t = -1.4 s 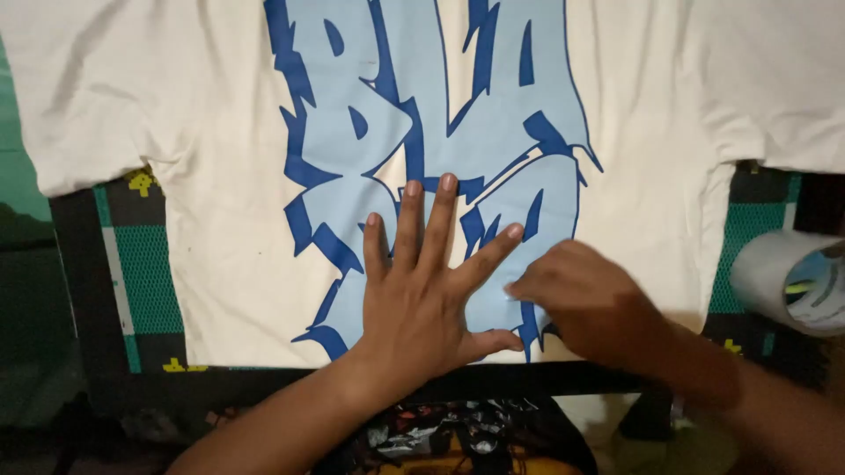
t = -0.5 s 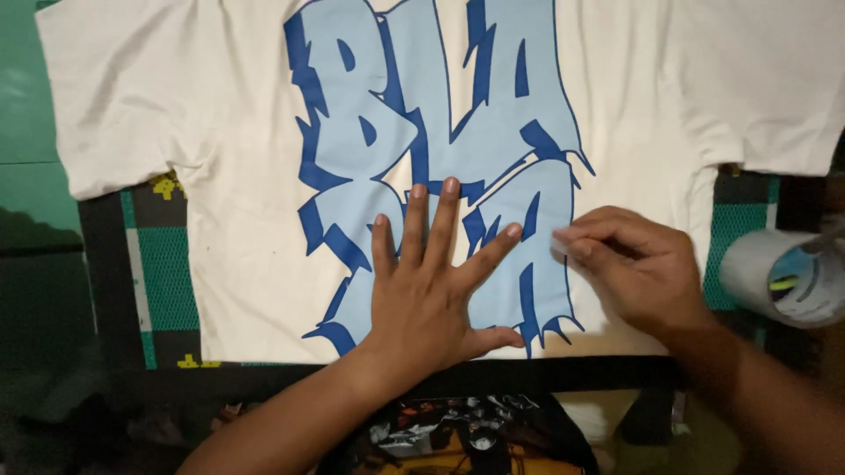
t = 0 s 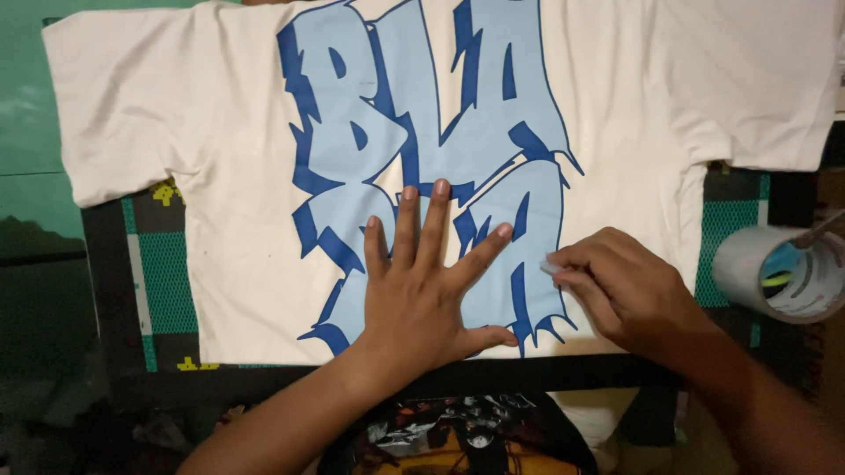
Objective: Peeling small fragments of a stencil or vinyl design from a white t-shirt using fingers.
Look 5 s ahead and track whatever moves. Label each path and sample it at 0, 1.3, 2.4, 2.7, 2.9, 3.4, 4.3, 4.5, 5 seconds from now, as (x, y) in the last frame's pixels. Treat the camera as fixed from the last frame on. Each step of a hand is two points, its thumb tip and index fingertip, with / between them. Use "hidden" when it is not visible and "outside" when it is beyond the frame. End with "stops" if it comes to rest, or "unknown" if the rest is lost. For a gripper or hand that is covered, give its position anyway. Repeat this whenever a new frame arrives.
small piece of clear tape: (549, 267) (525, 280) (584, 216) (591, 199) (592, 200) (586, 200) (586, 200) (569, 216) (551, 230)
left hand: (524, 338)/(504, 224) (539, 338)/(518, 214) (545, 340)/(522, 214) (532, 334)/(533, 254) (541, 354)/(533, 281) (547, 322)/(529, 251) (565, 308)/(557, 246) (564, 282)/(537, 230) (553, 270)/(547, 185)
right hand: (565, 281)/(557, 266) (554, 293)/(530, 289) (599, 225)/(593, 215) (604, 221)/(597, 202) (603, 219)/(596, 205) (604, 222)/(592, 207) (602, 223)/(590, 204) (586, 236)/(575, 217) (564, 259)/(554, 236)

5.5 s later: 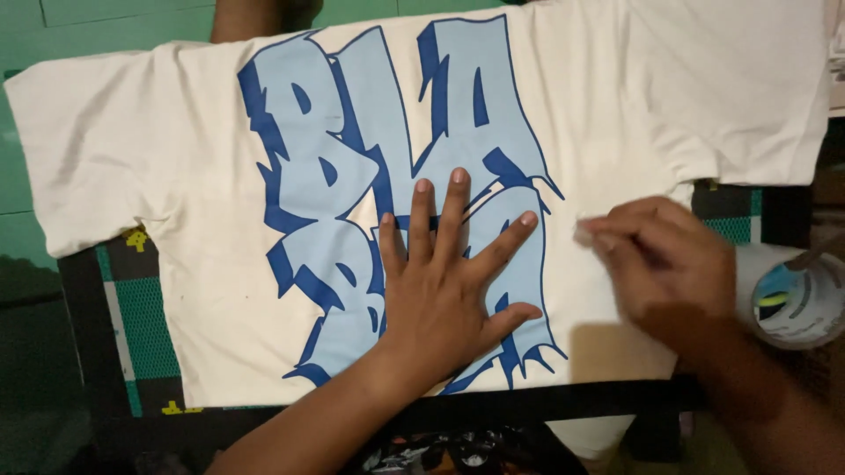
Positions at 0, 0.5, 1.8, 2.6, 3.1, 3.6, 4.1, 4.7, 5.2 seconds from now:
small piece of clear tape: (582, 232) (538, 254) (611, 203) (592, 189) (587, 191) (579, 219) (448, 324) (449, 323) (449, 312)
left hand: (542, 306)/(525, 213) (544, 303)/(527, 208) (545, 312)/(525, 213) (458, 403)/(449, 330) (488, 366)/(474, 310) (466, 369)/(440, 262) (466, 368)/(443, 267) (473, 378)/(444, 263) (462, 371)/(436, 261)
right hand: (600, 242)/(587, 233) (544, 284)/(538, 255) (623, 221)/(618, 205) (553, 241)/(591, 173) (545, 247)/(587, 173) (578, 233)/(580, 205) (465, 352)/(445, 324) (469, 336)/(448, 321) (466, 338)/(447, 314)

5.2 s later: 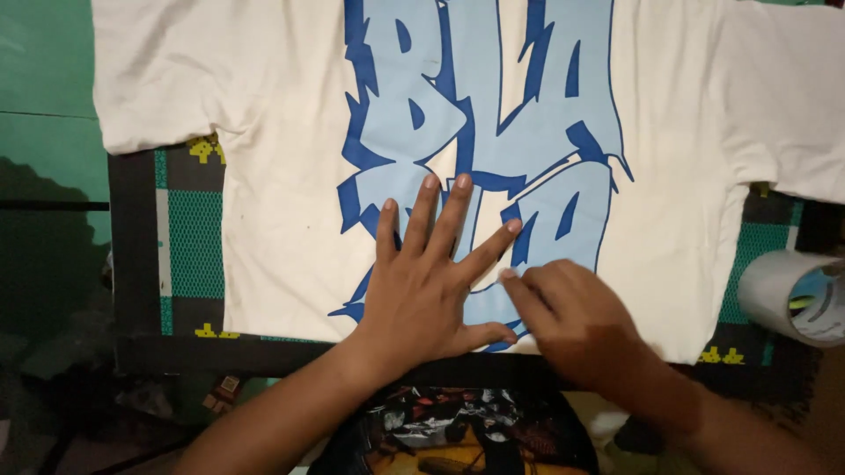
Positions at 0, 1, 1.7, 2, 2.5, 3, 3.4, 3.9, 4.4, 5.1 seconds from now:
small piece of clear tape: (508, 273) (506, 279) (563, 232) (507, 282) (494, 292) (496, 292) (499, 289) (500, 289) (499, 292) (508, 286)
left hand: (522, 327)/(513, 219) (517, 334)/(507, 223) (514, 353)/(512, 227) (517, 344)/(509, 226) (517, 334)/(506, 223) (516, 340)/(507, 223) (518, 339)/(507, 225) (519, 337)/(510, 225) (520, 336)/(520, 229) (518, 352)/(517, 229)
right hand: (520, 300)/(508, 274) (525, 302)/(508, 287) (576, 241)/(566, 232) (516, 304)/(512, 294) (505, 330)/(496, 297) (516, 327)/(498, 289) (522, 326)/(502, 294) (528, 322)/(501, 291) (503, 329)/(505, 300) (521, 300)/(513, 283)

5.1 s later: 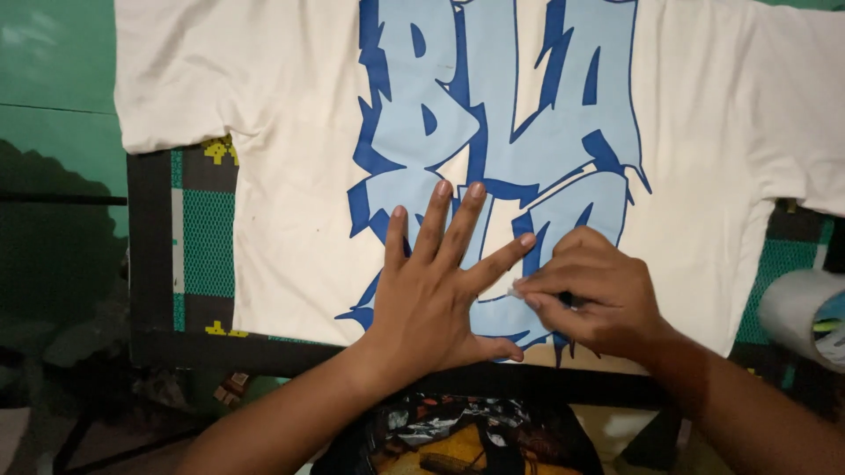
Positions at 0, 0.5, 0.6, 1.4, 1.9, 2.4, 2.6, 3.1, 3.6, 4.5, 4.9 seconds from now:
small piece of clear tape: (516, 289) (504, 300) (506, 302) (504, 301) (523, 290) (507, 303) (506, 303) (522, 293) (507, 302) (531, 264) (517, 272)
left hand: (524, 356)/(527, 232) (525, 343)/(524, 239) (521, 343)/(525, 246) (525, 352)/(527, 239) (521, 360)/(526, 240) (520, 351)/(526, 242) (519, 356)/(526, 242) (523, 357)/(525, 242) (520, 355)/(525, 243) (513, 297)/(507, 254) (514, 270)/(507, 263)
right hand: (529, 304)/(522, 286) (509, 328)/(506, 309) (514, 322)/(507, 309) (507, 320)/(512, 321) (548, 290)/(528, 294) (517, 324)/(510, 311) (509, 318)/(506, 312) (540, 304)/(521, 296) (517, 339)/(509, 306) (555, 276)/(537, 261) (535, 284)/(520, 270)

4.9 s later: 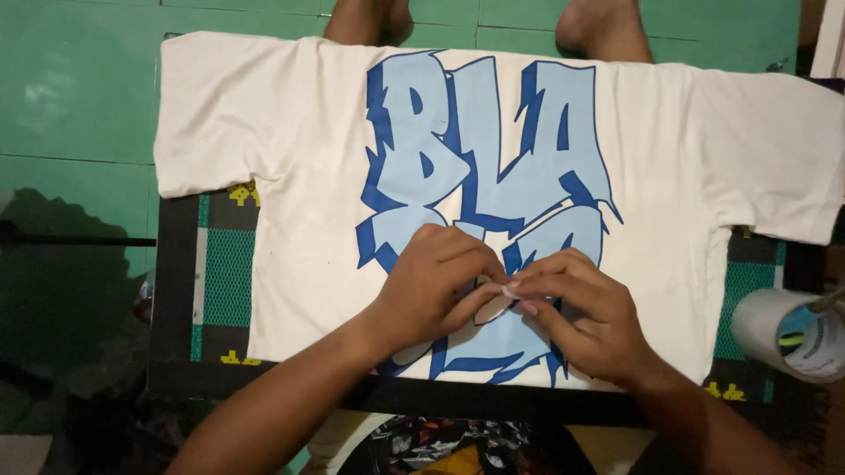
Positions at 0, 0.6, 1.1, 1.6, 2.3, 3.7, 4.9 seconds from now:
small piece of clear tape: (510, 292) (512, 284) (510, 292) (500, 364) (505, 322) (500, 321) (527, 299)
left hand: (506, 288)/(500, 283) (503, 281)/(497, 275) (492, 292)/(479, 289) (484, 364)/(475, 364) (486, 319)/(492, 271) (517, 373)/(521, 254) (529, 378)/(532, 260)
right hand: (527, 304)/(513, 291) (519, 305)/(526, 273) (565, 281)/(627, 223) (524, 381)/(519, 375) (525, 346)/(518, 331) (515, 349)/(501, 332) (538, 306)/(536, 304)

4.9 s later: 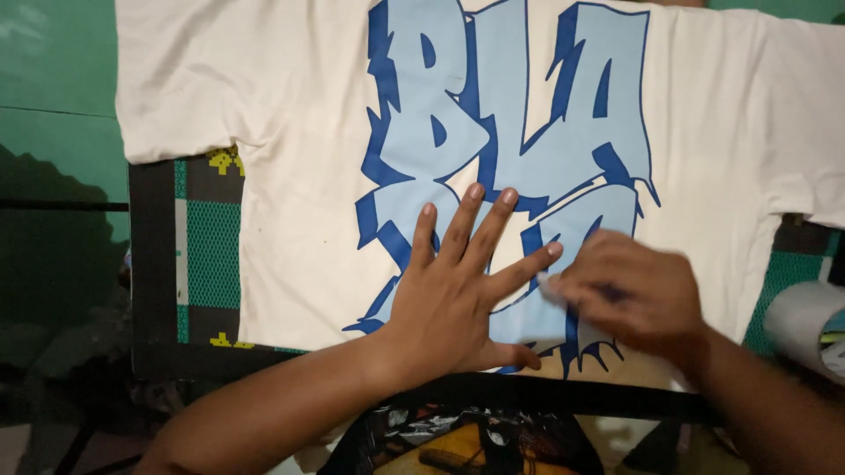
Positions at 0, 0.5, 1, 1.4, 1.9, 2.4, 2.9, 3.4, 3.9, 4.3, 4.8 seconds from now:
small piece of clear tape: (547, 285) (519, 303) (537, 300) (519, 300) (524, 300) (520, 298) (571, 278) (521, 312) (569, 275) (520, 309) (556, 291)
left hand: (544, 367)/(554, 241) (541, 350)/(544, 227) (539, 362)/(550, 239) (537, 356)/(548, 237) (532, 342)/(541, 233) (526, 336)/(536, 234) (539, 361)/(537, 246) (537, 356)/(547, 253) (531, 365)/(547, 256) stops
right hand: (559, 294)/(557, 291) (529, 340)/(513, 310) (553, 300)/(545, 302) (529, 340)/(520, 324) (526, 337)/(520, 310) (520, 346)/(521, 319) (599, 281)/(585, 282) (522, 346)/(520, 326) (595, 284)/(581, 273) (520, 342)/(519, 323) (581, 303)/(569, 292)

